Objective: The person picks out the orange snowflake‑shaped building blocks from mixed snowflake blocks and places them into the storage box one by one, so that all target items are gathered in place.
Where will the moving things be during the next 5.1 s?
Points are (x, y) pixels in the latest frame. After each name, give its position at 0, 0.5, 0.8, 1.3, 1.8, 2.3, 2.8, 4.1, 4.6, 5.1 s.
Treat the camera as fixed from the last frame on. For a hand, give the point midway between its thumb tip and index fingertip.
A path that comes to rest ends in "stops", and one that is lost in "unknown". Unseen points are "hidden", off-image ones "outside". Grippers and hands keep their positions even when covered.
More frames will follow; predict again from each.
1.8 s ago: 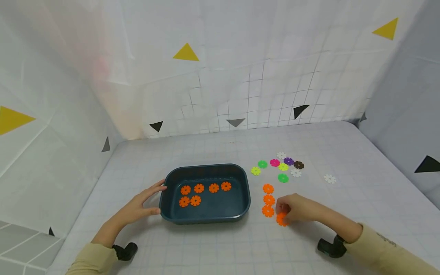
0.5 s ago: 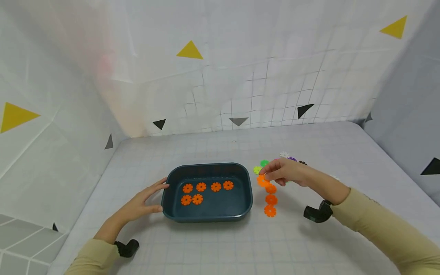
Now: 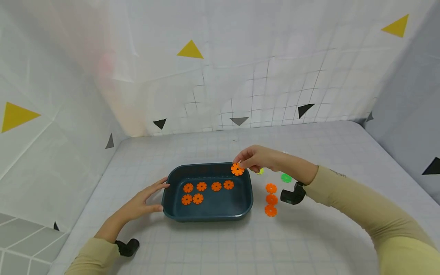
orange snowflake block: (237, 169) (225, 170) (217, 172) (209, 179) (207, 188) (208, 190) (209, 196) stops
right hand: (241, 167) (228, 167) (220, 170) (211, 176) (210, 185) (211, 190) (212, 194) (212, 196) (212, 197) (212, 172)

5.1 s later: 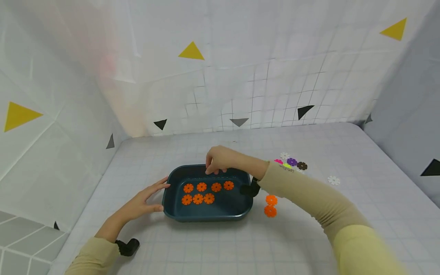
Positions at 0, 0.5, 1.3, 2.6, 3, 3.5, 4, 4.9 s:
orange snowflake block: (270, 190) (270, 190) (271, 189) (267, 173) (252, 169) (230, 173) (218, 179) (217, 193)
right hand: (212, 173) (265, 174) (275, 191) (273, 175) (258, 171) (235, 175) (222, 181) (221, 193)

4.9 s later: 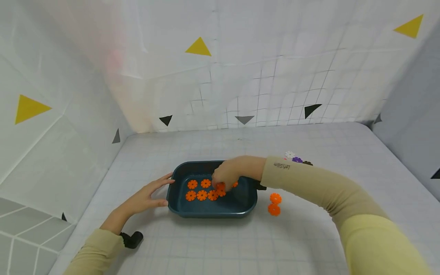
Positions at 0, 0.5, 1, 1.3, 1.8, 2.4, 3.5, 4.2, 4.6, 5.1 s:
orange snowflake block: (276, 198) (276, 198) (276, 198) (276, 198) (276, 198) (276, 198) (276, 198) (276, 198) (277, 197) (274, 182)
right hand: (225, 191) (226, 193) (228, 192) (230, 195) (230, 196) (229, 192) (280, 194) (280, 199) (281, 196) (278, 181)

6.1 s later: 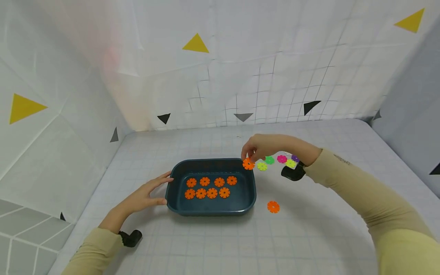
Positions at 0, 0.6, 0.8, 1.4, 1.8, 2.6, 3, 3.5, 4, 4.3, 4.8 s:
orange snowflake block: (249, 164) (235, 171) (230, 175) (231, 185) (234, 188) (240, 191) stops
right hand: (251, 163) (237, 169) (232, 173) (233, 183) (235, 186) (238, 188) (234, 174) (263, 172) (278, 201) (278, 208) (278, 207)

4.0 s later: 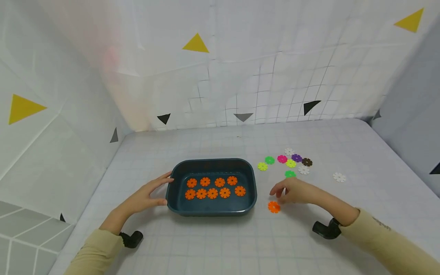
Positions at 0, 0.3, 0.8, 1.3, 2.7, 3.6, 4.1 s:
orange snowflake block: (274, 207) (274, 207) (274, 206) (276, 203) (245, 181) (236, 187) (233, 196)
right hand: (279, 201) (279, 208) (279, 207) (279, 201) (249, 178) (239, 183) (233, 194)

